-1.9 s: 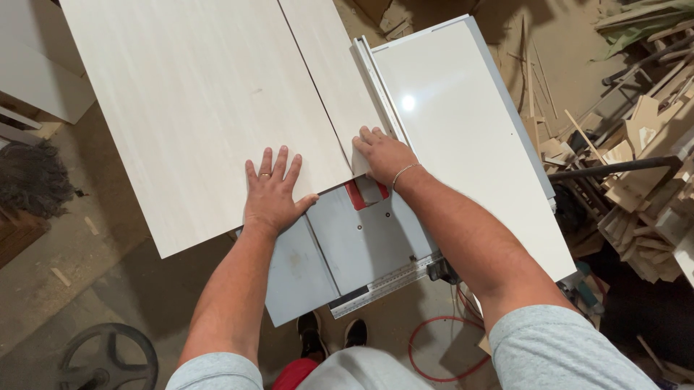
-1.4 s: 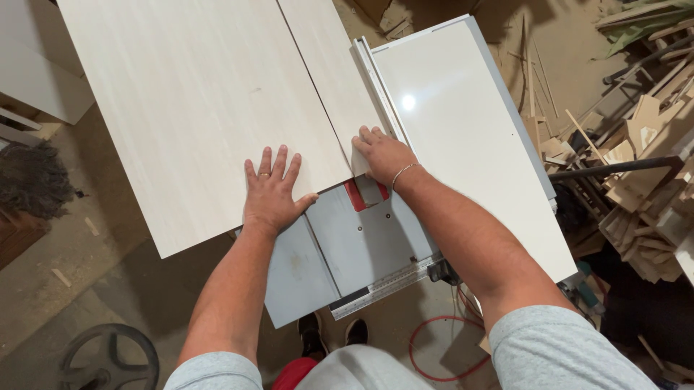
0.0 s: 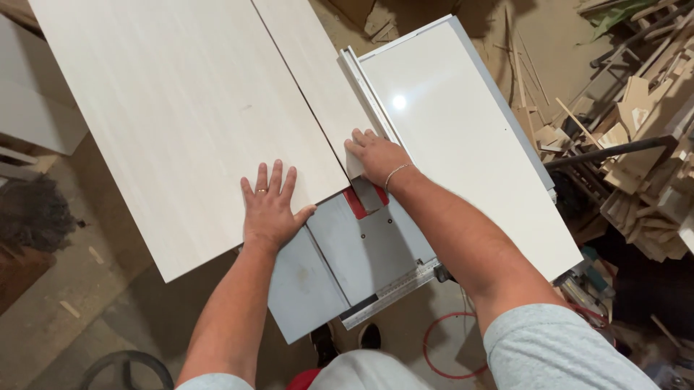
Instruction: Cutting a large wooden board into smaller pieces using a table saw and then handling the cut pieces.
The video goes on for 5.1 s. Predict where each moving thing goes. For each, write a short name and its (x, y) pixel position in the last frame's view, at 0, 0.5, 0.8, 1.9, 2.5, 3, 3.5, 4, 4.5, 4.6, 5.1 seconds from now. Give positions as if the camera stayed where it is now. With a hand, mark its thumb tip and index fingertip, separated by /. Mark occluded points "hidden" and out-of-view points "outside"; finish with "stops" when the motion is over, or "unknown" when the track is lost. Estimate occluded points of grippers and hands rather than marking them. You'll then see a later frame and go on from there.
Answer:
wide pale wooden board: (182, 92) (177, 78) (174, 74) (168, 64) (167, 68) (174, 81) stops
narrow pale wooden strip: (311, 65) (306, 51) (294, 30) (282, 10) (283, 16) (290, 27) (291, 29) (290, 29) (292, 32) (293, 33) (295, 37)

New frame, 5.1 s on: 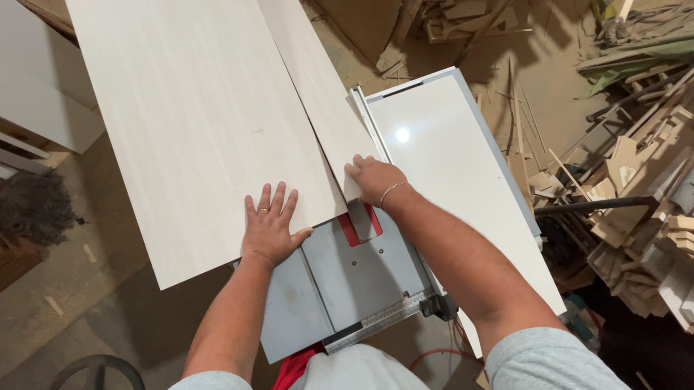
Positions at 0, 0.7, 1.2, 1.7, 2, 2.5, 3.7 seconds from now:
wide pale wooden board: (198, 106) (196, 99) (195, 97) (192, 95) (191, 92) (197, 97) (200, 96)
narrow pale wooden strip: (312, 76) (313, 83) (316, 94) (322, 106) (322, 106) (327, 108) (343, 118)
right hand: (363, 200)/(347, 167) (362, 186)/(346, 155) (358, 160)/(344, 144) (353, 141)/(346, 134) (356, 136)/(351, 132) (359, 140)/(354, 132) (301, 180)/(300, 199)

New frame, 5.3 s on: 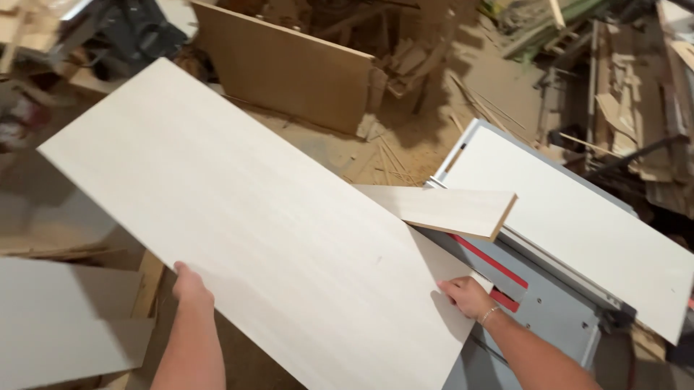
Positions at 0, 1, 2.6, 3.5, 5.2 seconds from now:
wide pale wooden board: (260, 222) (262, 241) outside outside (357, 371)
narrow pale wooden strip: (434, 207) (434, 207) (434, 207) (434, 207) (357, 177)
left hand: (201, 313)/(196, 294) (201, 312)/(197, 289) outside outside unknown
right hand: (440, 283)/(458, 302) (333, 197)/(348, 211) (561, 365)/(575, 389) (574, 343)/(589, 351) (433, 146)/(467, 132)

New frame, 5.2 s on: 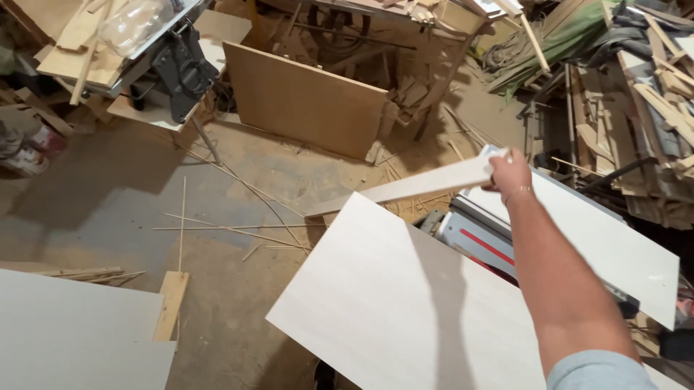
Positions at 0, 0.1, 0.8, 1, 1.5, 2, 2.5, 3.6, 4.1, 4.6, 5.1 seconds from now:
narrow pale wooden strip: (407, 188) (401, 175) (241, 185) (195, 165) (159, 242) outside outside outside outside outside outside
right hand: (480, 160)/(503, 149) (469, 137)/(491, 129) (295, 178)/(311, 149) (366, 228)/(363, 216) outside outside outside outside (534, 375)/(554, 388) outside/(470, 380) outside/(464, 376)

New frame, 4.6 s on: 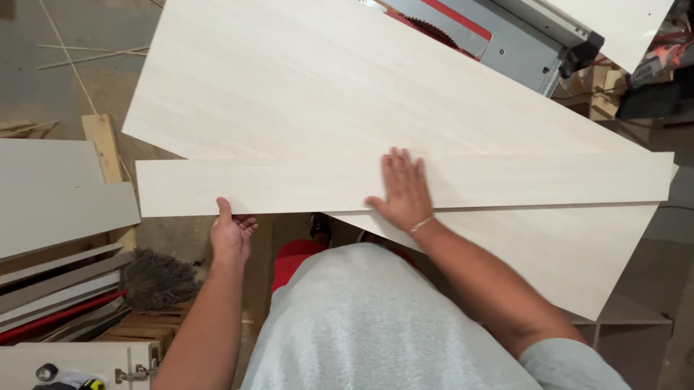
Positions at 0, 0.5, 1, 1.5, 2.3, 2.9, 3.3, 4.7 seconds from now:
narrow pale wooden strip: (401, 182) (359, 187) (413, 184) stops
left hand: (218, 198)/(237, 209) (225, 201)/(239, 222) (342, 200)/(312, 162) (361, 194)/(322, 159) (448, 213)/(454, 169) (448, 211)/(445, 162) (452, 216)/(448, 166) (130, 170)/(144, 171)
right hand: (364, 202)/(382, 159) (357, 199)/(376, 156) (483, 180)/(522, 151) (508, 201)/(530, 179) (508, 218)/(517, 198) (554, 171)/(596, 144) (614, 161)/(660, 155) (451, 185)/(481, 155)

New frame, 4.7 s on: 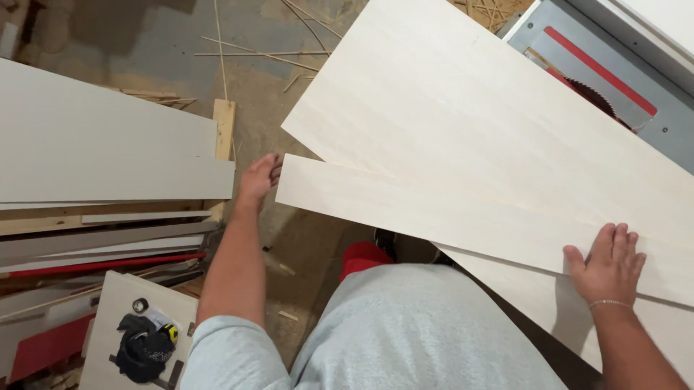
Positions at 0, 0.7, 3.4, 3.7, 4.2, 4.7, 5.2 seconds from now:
narrow pale wooden strip: (531, 236) (531, 236) (498, 264) (532, 267) (540, 267) (522, 256) (491, 235)
left hand: (272, 157)/(278, 160) (246, 147)/(243, 148) unknown
right hand: (570, 249)/(612, 228) (564, 240)/(603, 225) outside outside outside outside outside/(686, 277)

